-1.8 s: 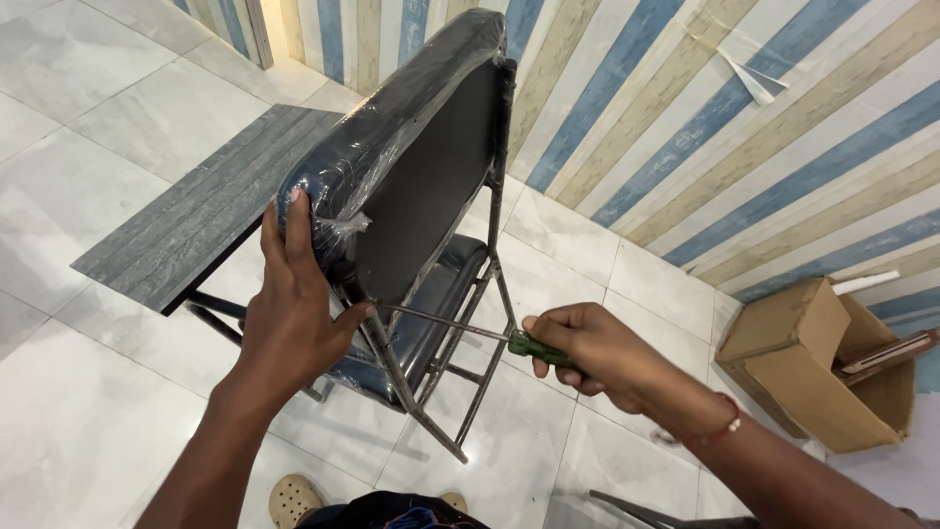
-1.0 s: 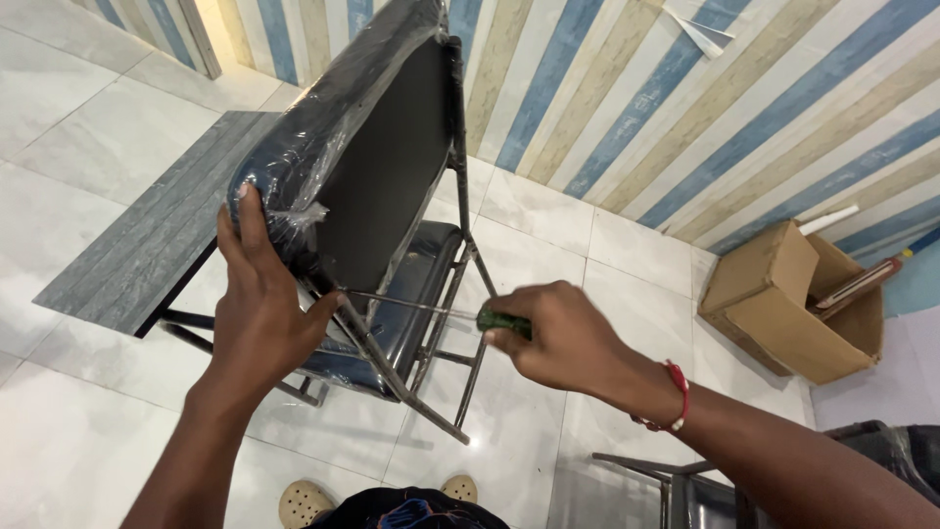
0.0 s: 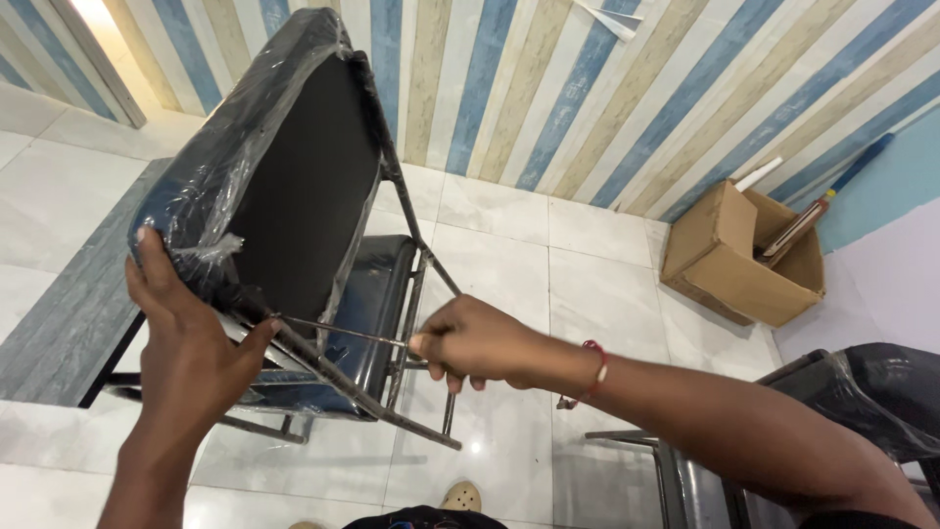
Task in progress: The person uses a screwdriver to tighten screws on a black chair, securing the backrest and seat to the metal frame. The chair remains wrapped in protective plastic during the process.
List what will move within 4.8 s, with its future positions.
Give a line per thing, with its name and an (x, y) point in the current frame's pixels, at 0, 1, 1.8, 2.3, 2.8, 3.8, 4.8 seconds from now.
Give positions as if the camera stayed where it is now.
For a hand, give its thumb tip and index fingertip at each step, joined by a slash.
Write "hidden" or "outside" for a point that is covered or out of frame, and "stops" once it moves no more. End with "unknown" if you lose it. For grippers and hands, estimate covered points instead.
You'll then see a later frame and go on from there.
green-handled screwdriver: (399, 345) (387, 354) (384, 328) (383, 336) (380, 340) (386, 340) (392, 285)
black plastic-wrapped chair with metal frame: (308, 272) (303, 308) (300, 301) (303, 298) (302, 297) (296, 300) (304, 289)
left hand: (276, 323)/(134, 233) (255, 324)/(93, 241) (259, 323)/(104, 236) (263, 322)/(109, 235) (263, 318)/(108, 236) (275, 326)/(136, 240) (284, 326)/(140, 246)
right hand: (416, 339)/(421, 361) (402, 345)/(407, 376) (403, 339)/(396, 332) (404, 356)/(393, 330) (389, 329)/(393, 355) (403, 346)/(410, 353) (420, 285)/(426, 265)

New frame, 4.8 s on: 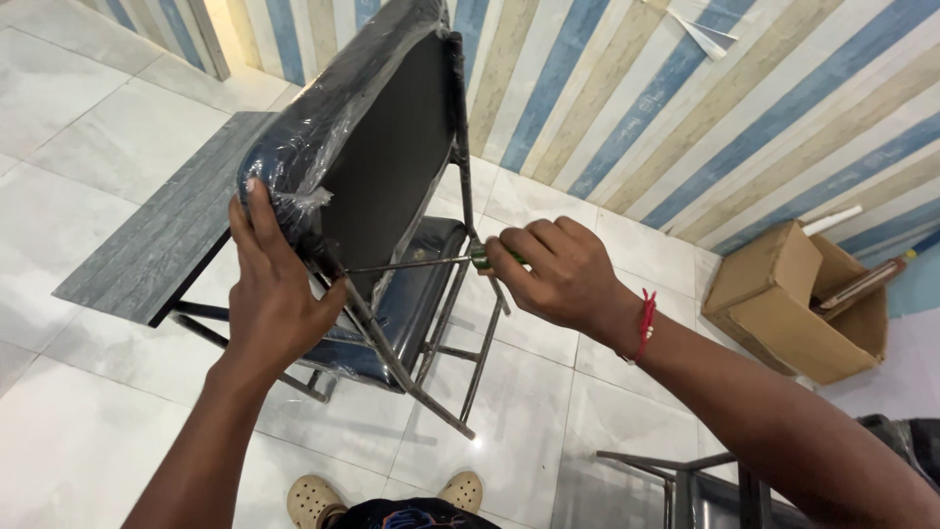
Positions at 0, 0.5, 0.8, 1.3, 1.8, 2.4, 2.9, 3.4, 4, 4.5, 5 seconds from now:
green-handled screwdriver: (461, 260) (455, 302) (448, 313) (449, 305) (444, 300) (455, 284) (454, 282) (454, 315) (450, 302) (440, 295) (426, 315)
black plastic-wrapped chair with metal frame: (374, 250) (375, 258) (378, 260) (371, 258) (359, 243) (362, 241) (358, 246) (371, 252) (385, 258) stops
left hand: (347, 281)/(245, 182) (334, 285)/(229, 190) (331, 285)/(222, 190) (336, 282)/(234, 189) (336, 276)/(235, 178) (336, 280)/(243, 182) (335, 282)/(241, 189) (332, 286)/(233, 188) (325, 286)/(219, 197) (309, 286)/(191, 199) (306, 278)/(188, 187)
right hand: (487, 266)/(497, 248) (466, 303)/(492, 325) (452, 338)/(477, 327) (466, 313)/(482, 331) (466, 322)/(464, 308) (482, 301)/(487, 271) (483, 296)/(487, 278) (470, 315)/(472, 347) (468, 312)/(479, 316) (454, 283)/(457, 314) (436, 336)/(448, 329)

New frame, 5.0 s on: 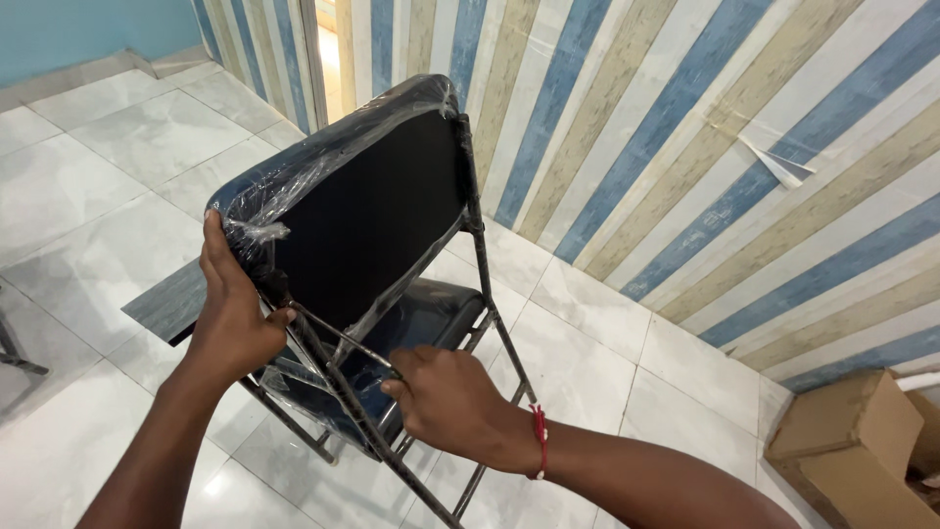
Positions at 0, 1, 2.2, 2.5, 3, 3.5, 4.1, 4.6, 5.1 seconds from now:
green-handled screwdriver: (385, 364) (458, 311) (531, 327) (548, 362) (555, 378) (572, 355) (322, 281) (296, 331) (244, 352)
black plastic-wrapped chair with metal frame: (370, 309) (363, 293) (386, 335) (413, 342) (430, 342) (415, 335) (377, 324) (386, 360) (389, 352)
grey hinged writing tablet: (173, 298) (173, 298) (173, 298) (173, 298) (173, 298) (173, 298) (173, 298) (226, 196) (200, 190)
left hand: (289, 310)/(202, 213) (319, 301)/(224, 217) (450, 357)/(465, 310) (498, 342)/(516, 320) (508, 360)/(526, 339) (428, 332)/(437, 306) (220, 267)/(194, 242) (213, 258)/(184, 280) (215, 246)/(189, 270)
right hand: (388, 387)/(405, 384) (451, 334)/(459, 321) (486, 336)/(521, 331) (503, 364)/(537, 363) (511, 381)/(544, 380) (527, 359)/(555, 367) (297, 294)/(307, 292) (272, 345)/(281, 345) (216, 364)/(226, 364)

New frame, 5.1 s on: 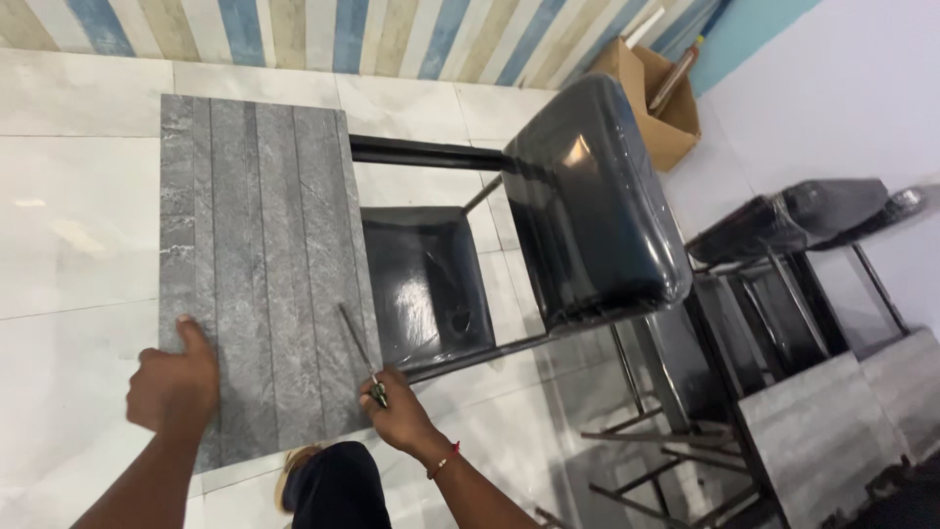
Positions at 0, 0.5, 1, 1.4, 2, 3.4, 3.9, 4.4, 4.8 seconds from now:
green-handled screwdriver: (370, 370) (387, 428) (478, 355) (477, 107) outside (428, 185) (425, 211) (478, 119) (470, 129)
black plastic-wrapped chair with metal frame: (463, 264) (478, 267) (500, 244) stops
grey hinged writing tablet: (264, 272) (286, 268) (337, 228) (293, 98) outside (343, 70) stops
left hand: (190, 320)/(171, 370) (228, 331)/(181, 339) (285, 383)/(288, 341) (257, 108)/(255, 97) outside (363, 94)/(390, 74) (442, 135)/(419, 128) (432, 142)/(404, 138) (434, 143)/(407, 140)
right hand: (364, 400)/(368, 392) (390, 400)/(391, 397) (461, 340)/(460, 342) (458, 110)/(465, 110) outside (409, 182)/(410, 188) (414, 203)/(409, 221) (475, 127)/(484, 121) (465, 134)/(470, 137)

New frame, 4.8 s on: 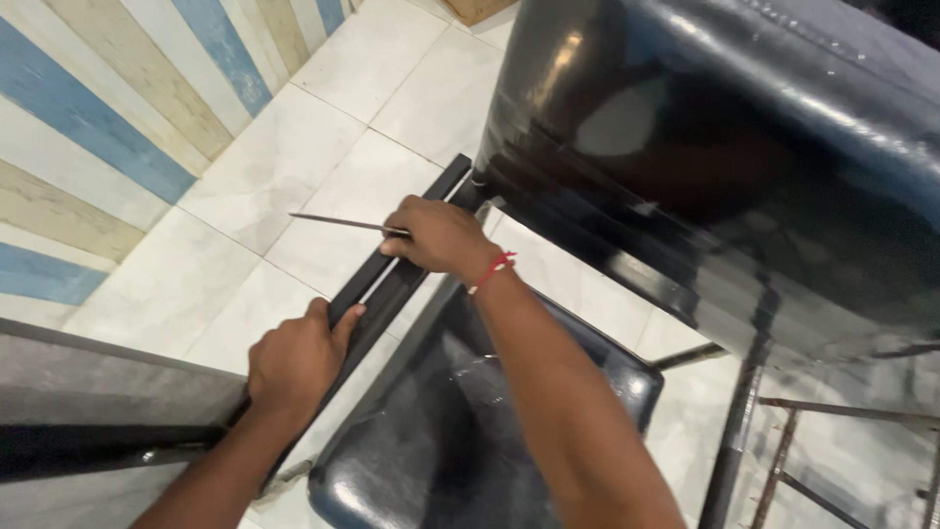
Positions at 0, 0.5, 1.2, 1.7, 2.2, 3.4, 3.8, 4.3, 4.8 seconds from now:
green-handled screwdriver: (382, 229) (385, 223) (386, 225) (394, 275) (380, 263) (409, 193) (408, 187) hidden hidden
grey hinged writing tablet: (88, 419) (88, 419) (88, 419) (88, 419) (88, 419) (88, 419) (88, 419) (167, 390) (231, 367)
left hand: (359, 307)/(322, 331) (361, 308)/(321, 336) (361, 310)/(321, 336) (362, 318)/(329, 332) (357, 335)/(347, 334) (343, 312)/(327, 327) (345, 307)/(324, 320) (353, 303)/(331, 317) (366, 274)/(342, 286)
right hand: (383, 245)/(391, 235) (386, 248)/(392, 237) (385, 249)/(393, 237) (392, 278)/(407, 290) (378, 262)/(399, 289) (414, 195)/(427, 216) (412, 191)/(429, 213) (244, 207)/(260, 190) (280, 307)/(301, 268)

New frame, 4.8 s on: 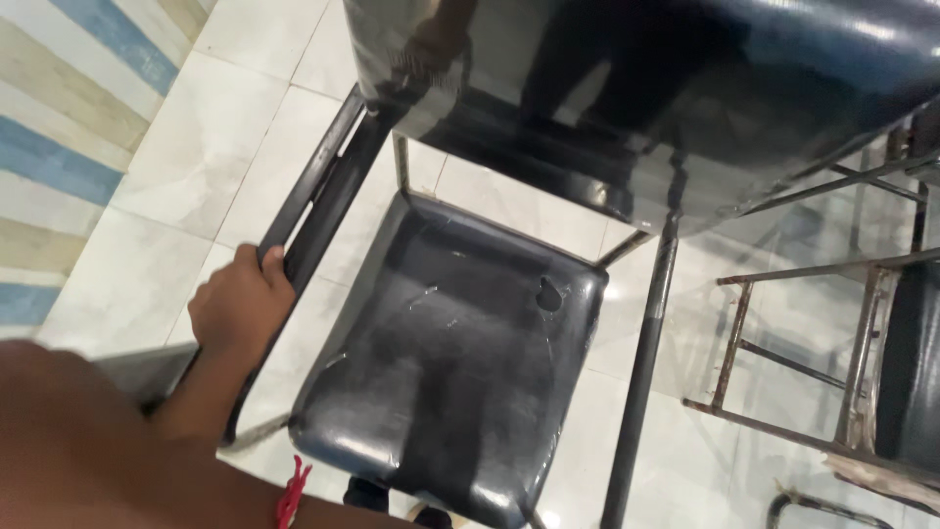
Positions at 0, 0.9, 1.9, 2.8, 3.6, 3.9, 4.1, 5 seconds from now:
green-handled screwdriver: hidden outside outside outside outside outside outside (461, 472)
grey hinged writing tablet: (132, 375) (27, 515) outside outside outside outside outside outside
left hand: (275, 254)/(255, 272) (383, 482)/(364, 448) unknown
right hand: (105, 275)/(133, 235) outside outside unknown

